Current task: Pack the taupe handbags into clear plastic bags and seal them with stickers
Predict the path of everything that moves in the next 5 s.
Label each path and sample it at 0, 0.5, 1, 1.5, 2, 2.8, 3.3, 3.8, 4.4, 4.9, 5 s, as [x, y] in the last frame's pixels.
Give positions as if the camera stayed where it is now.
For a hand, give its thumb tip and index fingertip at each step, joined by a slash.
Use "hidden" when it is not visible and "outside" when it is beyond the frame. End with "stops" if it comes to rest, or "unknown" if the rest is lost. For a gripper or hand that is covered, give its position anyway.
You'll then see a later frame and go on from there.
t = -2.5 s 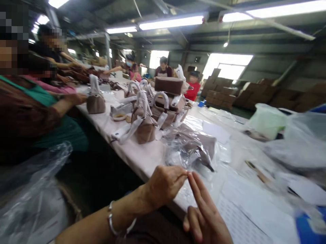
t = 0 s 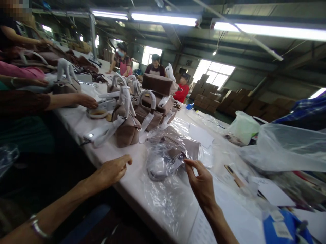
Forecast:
taupe handbag in clear plastic bag: [172, 156] [172, 156] [174, 152] [174, 148] [173, 148] [172, 149] [171, 150] [168, 150] [168, 150] [171, 151] [171, 150]
left hand: [126, 167]/[130, 168] [162, 154]/[167, 152] [173, 161]/[176, 156] [181, 171]/[176, 148] [171, 145]/[171, 150] [171, 139]/[168, 141] [169, 141]/[169, 141] [172, 139]/[168, 138] [171, 139]/[168, 139] [169, 142]/[168, 140] [169, 142]/[168, 140]
right hand: [188, 165]/[184, 161] [189, 159]/[184, 154] [189, 181]/[186, 181] [184, 154]/[184, 159] [185, 152]/[184, 157] [181, 155]/[182, 162] [184, 156]/[185, 157] outside outside [263, 224]/[267, 231] [214, 179]/[215, 178]

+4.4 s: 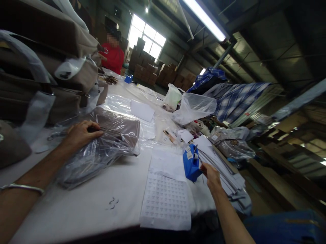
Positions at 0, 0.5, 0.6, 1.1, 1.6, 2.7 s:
left hand: [103, 130]/[99, 130] [101, 134]/[99, 131] [101, 134]/[99, 131] [102, 135]/[100, 134] [103, 136]/[100, 135] [104, 137]/[101, 137]
right hand: [203, 161]/[203, 164] [184, 164]/[185, 166] [155, 155]/[156, 152] [104, 137]/[102, 131] [99, 137]/[103, 125] [111, 136]/[106, 133]

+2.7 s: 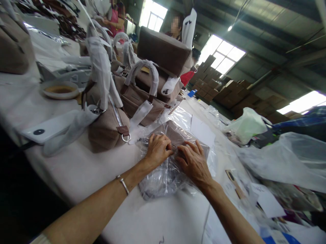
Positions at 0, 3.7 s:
taupe handbag in clear plastic bag: [172, 161] [179, 165]
left hand: [172, 151]/[170, 151] [173, 146]/[176, 140]

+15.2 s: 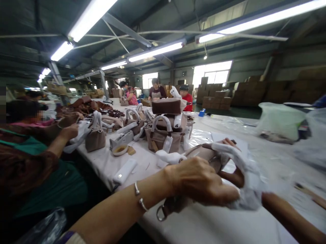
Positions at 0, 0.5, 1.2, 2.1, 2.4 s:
taupe handbag with wrapped handles: [196, 176] [212, 188] [210, 183] [216, 186] hidden
left hand: [225, 196]/[217, 197] outside/[224, 237] [188, 165]/[186, 152] [201, 163]/[206, 166] [204, 162]/[205, 158]
right hand: [217, 168]/[220, 145] [273, 227]/[260, 215] [224, 170]/[220, 159] [229, 200]/[226, 184] unknown

